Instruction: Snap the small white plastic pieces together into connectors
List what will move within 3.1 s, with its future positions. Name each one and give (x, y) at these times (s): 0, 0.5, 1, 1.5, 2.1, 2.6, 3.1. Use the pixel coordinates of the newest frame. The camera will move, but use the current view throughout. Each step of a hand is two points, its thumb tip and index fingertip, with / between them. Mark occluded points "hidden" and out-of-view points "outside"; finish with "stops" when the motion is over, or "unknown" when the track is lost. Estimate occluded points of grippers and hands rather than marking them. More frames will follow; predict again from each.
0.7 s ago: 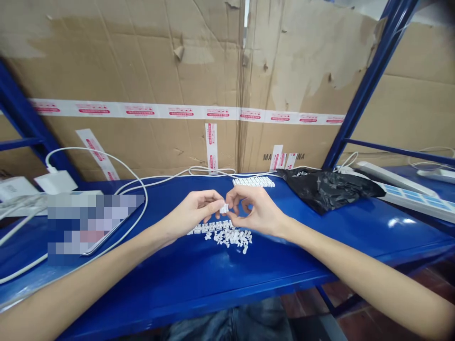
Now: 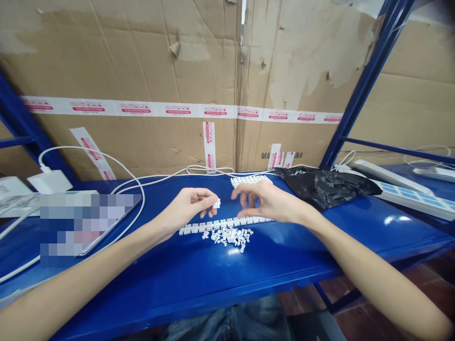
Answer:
small white plastic connector housing: (217, 204) (219, 205) (225, 211) (195, 191) (170, 227) (173, 231) (175, 230)
tiny white plastic insert: (244, 226) (222, 208) hidden hidden hidden hidden hidden
left hand: (221, 197)/(219, 208) (227, 200)/(223, 208) (232, 207)/(227, 209) (201, 188)/(200, 192) (175, 224)/(174, 228) (176, 234)/(172, 230) (180, 233)/(176, 230)
right hand: (237, 223)/(233, 207) (223, 212)/(222, 208) (230, 219)/(229, 214) (241, 237)/(237, 232) (238, 207)/(236, 206) (245, 194)/(245, 199) (248, 194)/(248, 199)

